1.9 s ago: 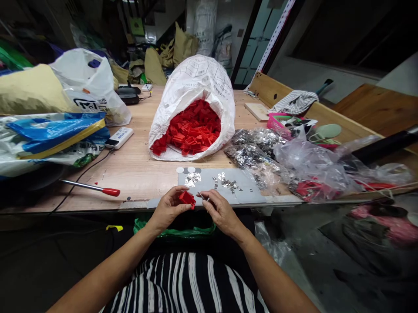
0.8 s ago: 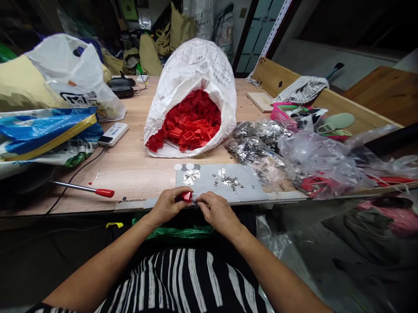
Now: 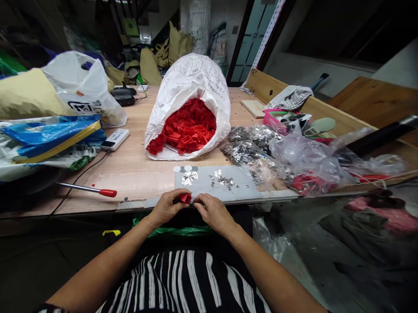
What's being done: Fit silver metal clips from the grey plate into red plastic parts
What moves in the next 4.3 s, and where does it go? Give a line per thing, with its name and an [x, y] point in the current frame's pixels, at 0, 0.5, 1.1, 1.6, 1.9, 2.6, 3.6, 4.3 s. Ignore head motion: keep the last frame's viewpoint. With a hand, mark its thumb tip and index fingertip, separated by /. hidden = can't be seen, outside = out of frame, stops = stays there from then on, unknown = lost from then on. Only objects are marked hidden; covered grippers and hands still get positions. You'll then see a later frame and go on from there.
red plastic part: [185, 199] [187, 196] [180, 196] [182, 198] [183, 199] [187, 209] hidden hidden
small yellow-handled screwdriver: [198, 203] [196, 200] [196, 194] [194, 197] [194, 197] [197, 206] [212, 188] [215, 185]
left hand: [188, 204]/[191, 193] [189, 202]/[194, 192] [176, 190]/[178, 192] [178, 193]/[183, 193] [179, 193]/[184, 193] [185, 205]/[183, 209] [205, 190]/[204, 192] [186, 156]/[185, 149]
right hand: [196, 204]/[194, 205] [195, 202]/[192, 202] [195, 200]/[188, 189] [192, 200]/[184, 193] [192, 201]/[185, 193] [191, 214]/[189, 205] [208, 188]/[207, 188] [208, 184]/[208, 185]

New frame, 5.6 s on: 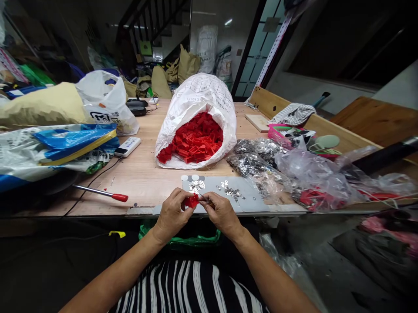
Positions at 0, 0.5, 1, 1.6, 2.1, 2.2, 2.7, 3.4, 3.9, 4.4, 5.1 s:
red plastic part: [191, 201] [192, 204] [195, 204] [193, 209] [185, 204] [184, 204] [185, 203] [187, 202] [189, 202] [192, 204] [189, 200]
small yellow-handled screwdriver: [207, 201] [207, 201] [213, 198] [209, 204] [202, 189] [201, 189] [205, 193] [205, 196] [205, 202] [208, 204] [203, 207]
left hand: [193, 203]/[196, 198] [194, 206]/[197, 200] [196, 207]/[198, 200] [198, 214]/[196, 205] [188, 208]/[185, 200] [187, 207]/[185, 199] [189, 206]/[186, 198] [190, 204]/[189, 193] [189, 202]/[190, 189] [193, 206]/[194, 191] [192, 206]/[195, 195]
right hand: [202, 200]/[199, 202] [200, 201]/[198, 204] [201, 200]/[204, 200] [201, 208]/[203, 205] [199, 192]/[200, 193] [198, 191]/[199, 192] [202, 194]/[203, 195] [199, 199]/[197, 199] [197, 206]/[197, 209] [200, 209]/[200, 206] [202, 207]/[197, 205]

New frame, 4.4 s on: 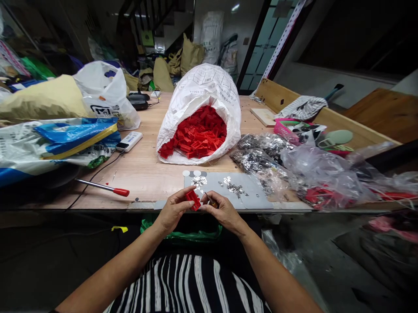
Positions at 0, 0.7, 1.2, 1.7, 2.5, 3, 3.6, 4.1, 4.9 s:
red plastic part: [193, 200] [191, 196] [191, 195] [193, 198] [193, 197] [188, 199] [189, 205] [190, 205] [193, 222]
small yellow-handled screwdriver: [210, 200] [205, 203] [200, 202] [206, 204] [199, 200] [209, 202] [200, 204] [199, 204] [206, 212]
left hand: [195, 202]/[196, 187] [193, 202]/[197, 191] [193, 202]/[196, 192] [193, 204]/[198, 195] [196, 204]/[200, 194] [193, 206]/[193, 194] [185, 199]/[190, 199] [185, 199]/[190, 198] [197, 223]/[196, 222]
right hand: [202, 206]/[202, 202] [204, 203]/[199, 201] [202, 203]/[198, 204] [203, 204]/[200, 204] [200, 203]/[195, 201] [211, 206]/[204, 201] [197, 209]/[190, 196] [199, 208]/[192, 196] [202, 220]/[201, 209]

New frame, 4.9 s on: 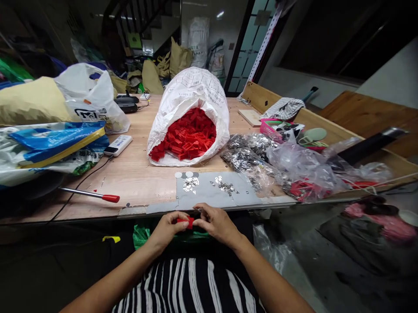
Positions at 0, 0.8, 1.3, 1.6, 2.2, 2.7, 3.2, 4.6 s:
red plastic part: hidden hidden hidden hidden hidden [182, 157] [184, 186] [187, 209]
small yellow-handled screwdriver: [199, 212] [209, 191] [213, 195] [217, 193] [218, 194] [218, 193] [214, 192] [204, 203]
left hand: [190, 223]/[190, 223] [200, 192]/[199, 192] [205, 190]/[201, 196] [206, 185]/[202, 192] [182, 154]/[179, 149] [188, 155]/[182, 161] [189, 192]/[186, 181] [185, 202]/[189, 203]
right hand: [195, 220]/[194, 209] [209, 191]/[207, 190] [207, 194]/[208, 197] [208, 192]/[209, 195] [207, 193]/[208, 196] [207, 192]/[209, 193] [205, 191]/[205, 192] [201, 206]/[197, 206]

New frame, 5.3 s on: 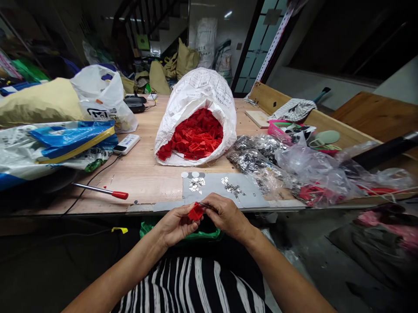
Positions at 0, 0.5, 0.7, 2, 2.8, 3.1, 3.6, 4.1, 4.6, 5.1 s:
right hand: [206, 208]/[199, 207] [206, 208]/[198, 208] [206, 209]/[198, 208] [207, 208]/[208, 213] stops

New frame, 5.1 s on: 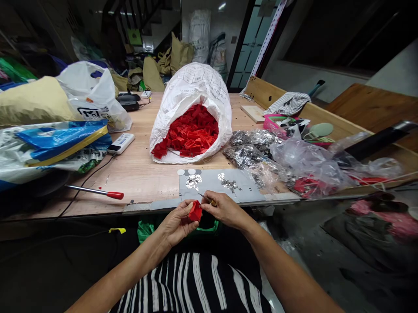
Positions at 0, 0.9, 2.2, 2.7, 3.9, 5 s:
red plastic part: [195, 211] [197, 206] [184, 200] [182, 201] [186, 201] [187, 197]
small yellow-handled screwdriver: [208, 199] [211, 196] [204, 188] [202, 184] [202, 194] [201, 202]
left hand: [194, 204]/[194, 203] [192, 200]/[197, 197] [186, 205]/[184, 193] [187, 206]/[183, 196] [191, 207]/[189, 196] [189, 203]/[192, 190]
right hand: [203, 205]/[203, 206] [202, 202]/[207, 201] [200, 191]/[199, 190] [199, 191]/[199, 189] [191, 201]/[199, 202] [200, 203]/[196, 203]

